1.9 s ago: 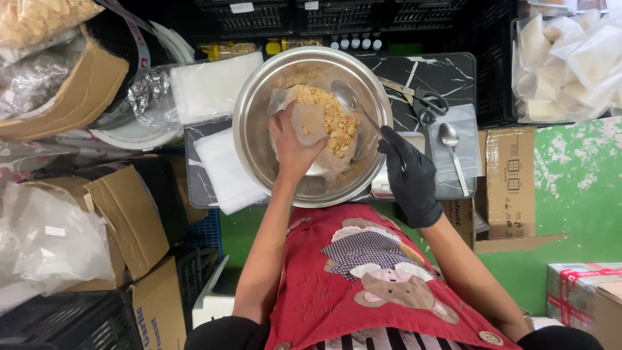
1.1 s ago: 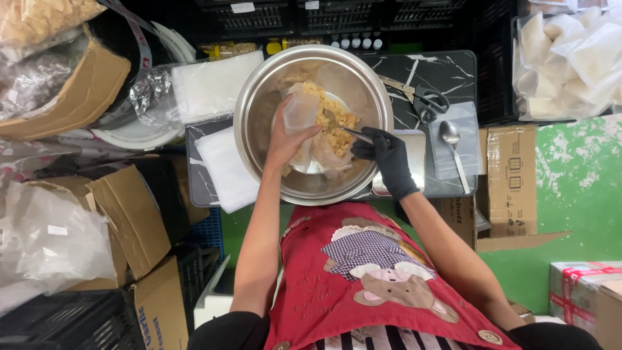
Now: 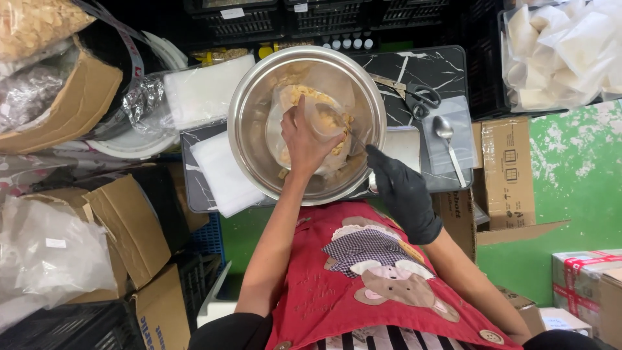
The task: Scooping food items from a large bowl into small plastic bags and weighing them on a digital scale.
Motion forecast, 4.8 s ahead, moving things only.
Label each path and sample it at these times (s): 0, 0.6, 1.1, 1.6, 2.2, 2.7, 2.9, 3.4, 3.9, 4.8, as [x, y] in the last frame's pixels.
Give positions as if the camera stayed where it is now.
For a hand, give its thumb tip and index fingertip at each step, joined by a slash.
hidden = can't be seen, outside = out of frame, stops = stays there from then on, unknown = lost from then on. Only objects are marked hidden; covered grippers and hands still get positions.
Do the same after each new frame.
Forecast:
small clear plastic pouch: [325, 121] [287, 114] [292, 127] [317, 123] [309, 119] [442, 136] [427, 145] [411, 148] stops
round steel spoon with plain handle: [354, 137] [339, 118] [352, 127] [355, 138] [346, 131] [334, 132] stops
left hand: [343, 136]/[299, 94] [310, 124]/[277, 101] [317, 143]/[278, 111] [336, 138]/[293, 104] [336, 129]/[295, 94] [461, 160]/[450, 104] [441, 175]/[428, 111] [315, 138]/[277, 109] [171, 195]/[162, 181] [192, 167]/[194, 157]
right hand: [380, 166]/[372, 150] [358, 137]/[352, 126] [391, 135]/[378, 131] [393, 168]/[381, 150] [386, 149]/[382, 138] [460, 165]/[461, 155] [466, 162]/[467, 154] [427, 150]/[424, 153] [274, 171]/[274, 162] [388, 134]/[386, 127]

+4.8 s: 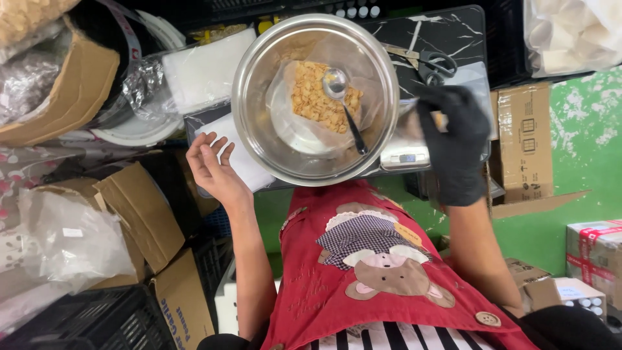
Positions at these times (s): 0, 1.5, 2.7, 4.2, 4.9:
round steel spoon with plain handle: [345, 108] [354, 99] [324, 102] [501, 110] [495, 87]
oval steel spoon with patterned handle: hidden [543, 89] [488, 68] [508, 183] [504, 164]
left hand: [202, 148]/[204, 137] [368, 127]/[353, 141] [292, 143]/[302, 148] [481, 198]/[480, 187] [450, 175]/[449, 168]
right hand: [411, 102]/[410, 94] [551, 127]/[546, 130] [554, 96]/[534, 90] [463, 131]/[473, 138] [448, 112]/[464, 120]

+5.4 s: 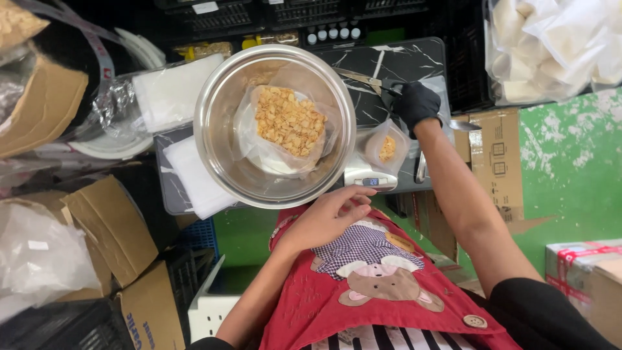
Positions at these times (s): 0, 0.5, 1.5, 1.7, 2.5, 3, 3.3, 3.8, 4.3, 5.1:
small clear plastic pouch: [386, 147] [386, 147] [386, 147] [386, 147] [386, 147] [386, 147] [386, 147] [394, 161] [283, 143] [206, 146]
oval steel spoon with patterned handle: [457, 124] [449, 71] [432, 128] [425, 152] [311, 131] [313, 130] [335, 128] [387, 115] [379, 111] [325, 106]
black-handled scissors: [381, 87] [376, 69] stops
large plastic bag of yellow flakes: [287, 124] [287, 124] [287, 124] [287, 124] [278, 125] [274, 129] stops
left hand: [368, 208]/[374, 193] [351, 198]/[358, 182] [218, 146]/[204, 135] [275, 138]/[231, 137] [281, 162]/[255, 130] [277, 162]/[237, 141] [350, 188]/[335, 150] [404, 182]/[393, 135] [317, 159]/[253, 113] [240, 144]/[179, 130]
right hand: [392, 97]/[403, 93] [404, 63]/[402, 66] unknown

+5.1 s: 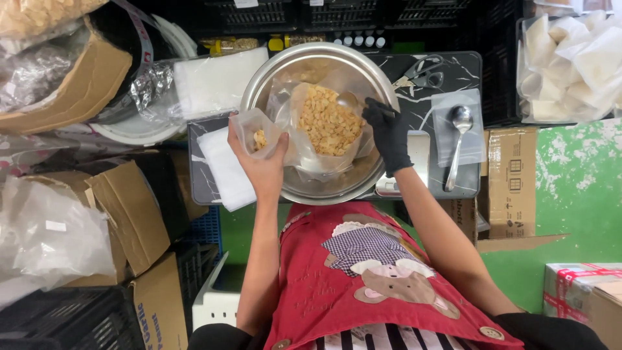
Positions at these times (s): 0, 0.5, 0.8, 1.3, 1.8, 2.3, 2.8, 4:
small clear plastic pouch: [258, 134] [262, 138] [270, 133] [322, 124] [285, 141] [290, 149] [317, 128] [444, 161]
oval steel spoon with patterned handle: [367, 107] [340, 121] [364, 110] [357, 122] [359, 114] [354, 119] [382, 114] [559, 174]
left hand: [290, 135]/[232, 116] [292, 140]/[239, 120] [299, 136]/[247, 114] [336, 140]/[300, 102] [315, 151]/[266, 124] [318, 162]/[271, 133] [337, 148]/[297, 112] [450, 189]/[430, 135]
right hand: [370, 108]/[365, 103] [352, 111]/[345, 117] [384, 98]/[375, 102] [364, 116]/[356, 121] [366, 112]/[362, 114] [373, 110]/[364, 112] [401, 112]/[393, 116] [599, 200]/[577, 185]

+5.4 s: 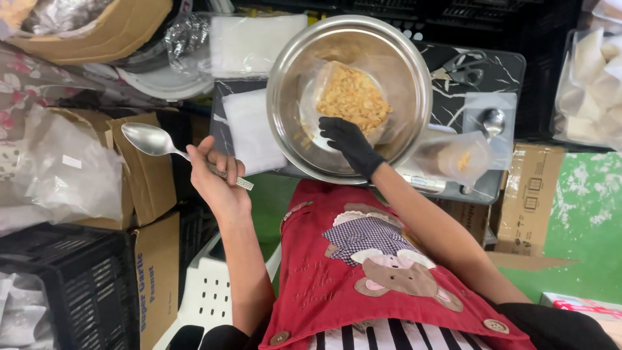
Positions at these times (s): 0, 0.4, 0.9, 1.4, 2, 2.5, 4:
oval steel spoon with patterned handle: [183, 154] [159, 138] [166, 130] [171, 141] [167, 155] [158, 146] [183, 128]
left hand: [186, 147]/[210, 140] [168, 131]/[189, 127] [176, 125]/[197, 122] [181, 135]/[201, 131] [177, 149]/[196, 144] [169, 139]/[188, 136] [195, 123]/[213, 121]
right hand: [328, 129]/[321, 121] [298, 142]/[290, 127] [307, 138]/[309, 132] [334, 111]/[326, 98] [316, 112]/[308, 99] [312, 101]/[313, 100] [306, 129]/[314, 126]

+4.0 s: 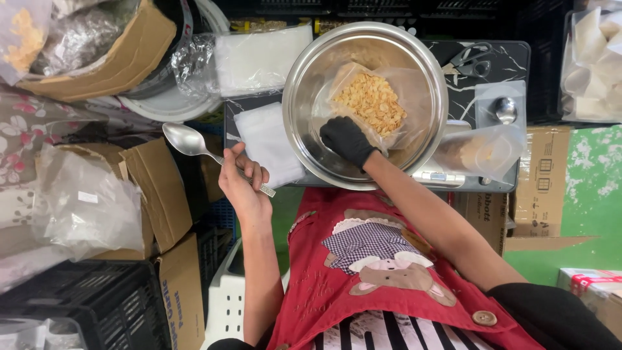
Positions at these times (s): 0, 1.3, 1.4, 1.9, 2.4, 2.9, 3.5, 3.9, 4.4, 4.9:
small clear plastic pouch: [488, 153] [488, 153] [488, 154] [542, 153] [473, 125] [397, 103] [444, 132] [478, 150] [476, 149] [501, 152]
oval steel spoon with patterned handle: [215, 157] outside outside outside [550, 145] [515, 114] [573, 112] [613, 150] [621, 153] outside
left hand: [226, 150]/[243, 146] [459, 191]/[454, 159] [476, 185]/[455, 140] [521, 166]/[515, 129] [425, 128]/[448, 104] [376, 134]/[379, 97] [467, 174]/[447, 138] [479, 171]/[477, 132] [444, 193]/[433, 157] [498, 164]/[502, 138]
right hand: [321, 138]/[328, 134] outside outside outside outside/[578, 153] [580, 128]/[545, 125] [604, 144]/[568, 135] outside outside outside

